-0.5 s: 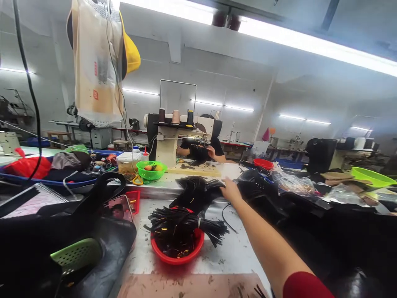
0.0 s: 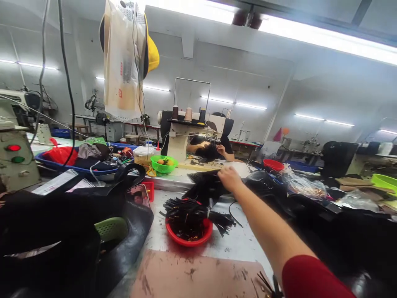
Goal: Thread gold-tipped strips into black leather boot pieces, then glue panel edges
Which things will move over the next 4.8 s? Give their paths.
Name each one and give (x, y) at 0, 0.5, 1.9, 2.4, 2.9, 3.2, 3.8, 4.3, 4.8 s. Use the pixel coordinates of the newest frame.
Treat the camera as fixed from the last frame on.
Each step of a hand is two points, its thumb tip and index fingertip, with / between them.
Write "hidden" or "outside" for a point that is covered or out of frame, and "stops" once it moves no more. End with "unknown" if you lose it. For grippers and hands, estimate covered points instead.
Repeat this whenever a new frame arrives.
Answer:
black leather boot piece: (207, 184) (218, 188) stops

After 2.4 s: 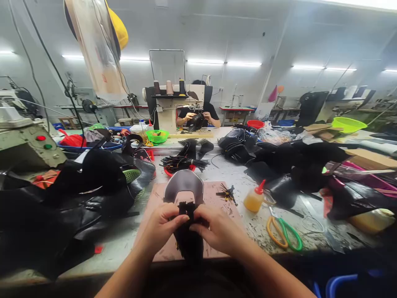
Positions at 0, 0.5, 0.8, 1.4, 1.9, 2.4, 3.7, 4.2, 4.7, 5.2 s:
black leather boot piece: (187, 217) (185, 217) (187, 216) (198, 219) (198, 215) (198, 218) (204, 223) (206, 222) (205, 221) (202, 222)
gold-tipped black strip: hidden hidden hidden hidden hidden (224, 202) (222, 196) (218, 194) (217, 192) (210, 192)
left hand: (188, 215)/(185, 225) (188, 212)/(187, 221) (192, 211)/(194, 218) (204, 210)/(205, 217) (201, 206)/(203, 210) (204, 205)/(205, 209) (216, 211)/(212, 220) (217, 212)/(213, 220) (216, 209)/(212, 217) (209, 209)/(206, 216)
right hand: (193, 227)/(194, 228) (193, 223)/(194, 225) (196, 222)/(198, 223) (206, 224)/(206, 222) (224, 193)/(226, 194) (231, 208)/(228, 205) (213, 192)/(208, 190) (211, 196)/(212, 192) (206, 200)/(207, 194) (202, 194)/(204, 187)

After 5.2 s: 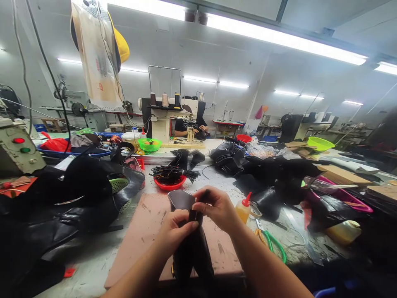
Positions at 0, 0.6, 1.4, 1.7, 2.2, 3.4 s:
black leather boot piece: (190, 236) (187, 235) (190, 240) (192, 249) (188, 251) (176, 219)
gold-tipped black strip: (200, 204) (191, 215) (188, 214) (189, 220) (190, 235) (196, 240)
left hand: (199, 222)/(196, 230) (192, 220)/(195, 220) (191, 218)/(191, 224) (198, 231)/(193, 238) (193, 226)/(193, 234) (154, 190)/(159, 199)
right hand: (192, 206)/(194, 199) (199, 207)/(196, 203) (191, 208)/(192, 215) (191, 210)/(191, 216) (195, 249)/(183, 208) (203, 242)/(197, 242)

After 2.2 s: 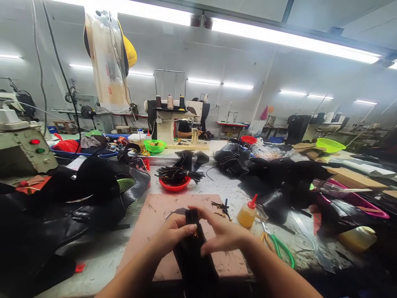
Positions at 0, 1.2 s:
black leather boot piece: (194, 251) (182, 219)
gold-tipped black strip: (196, 234) (202, 240)
left hand: (199, 226)/(199, 234) (161, 190)/(165, 199)
right hand: (201, 249)/(189, 208) (209, 243)/(203, 242)

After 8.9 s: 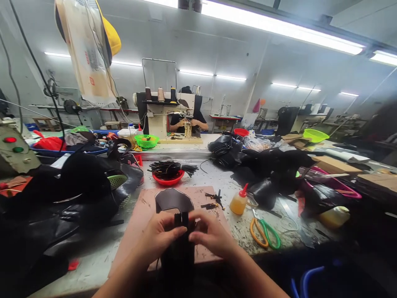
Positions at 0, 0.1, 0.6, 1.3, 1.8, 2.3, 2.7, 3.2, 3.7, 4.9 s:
black leather boot piece: (176, 236) (178, 235) (179, 232) (180, 238) (179, 238) (176, 241) (175, 241) (177, 244) (169, 244) (159, 241)
gold-tipped black strip: hidden hidden (214, 204) (190, 200) (189, 206) (183, 216) (177, 216) (179, 217) (173, 234) (162, 230)
left hand: (187, 228)/(189, 230) (188, 226)/(188, 230) (190, 223)/(187, 231) (193, 226)/(182, 233) (194, 225)/(182, 231) (187, 225)/(184, 231) (184, 235)/(184, 226) (189, 229)/(183, 234) (176, 224)/(179, 229) (162, 208)/(162, 217)
right hand: (191, 226)/(190, 219) (207, 203)/(203, 199) (217, 208)/(211, 202) (188, 205)/(185, 198) (187, 209)/(182, 205) (185, 210)/(179, 206) (180, 209)/(181, 215) (180, 210)/(181, 215) (181, 251)/(170, 208) (165, 241)/(158, 243)

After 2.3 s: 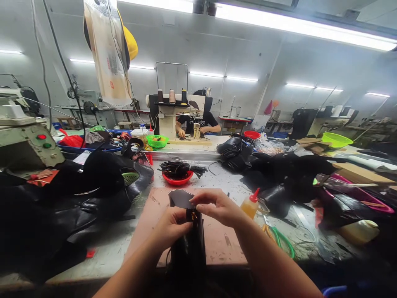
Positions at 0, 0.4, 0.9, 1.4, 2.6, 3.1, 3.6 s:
black leather boot piece: (187, 238) (186, 239) (188, 241) (180, 241) (170, 237) (171, 233) (171, 227)
gold-tipped black strip: (194, 214) (188, 214) (190, 215) (184, 232) (174, 227) hidden hidden
left hand: (199, 224)/(195, 230) (195, 233)/(195, 225) (200, 228)/(193, 233) (188, 222)/(190, 228) (174, 206)/(173, 214) (167, 193)/(165, 203) unknown
right hand: (197, 209)/(191, 205) (192, 208)/(193, 214) (191, 209)/(192, 214) (191, 249)/(182, 206) (177, 237)/(169, 239) (179, 268)/(174, 273) (182, 261)/(176, 265)

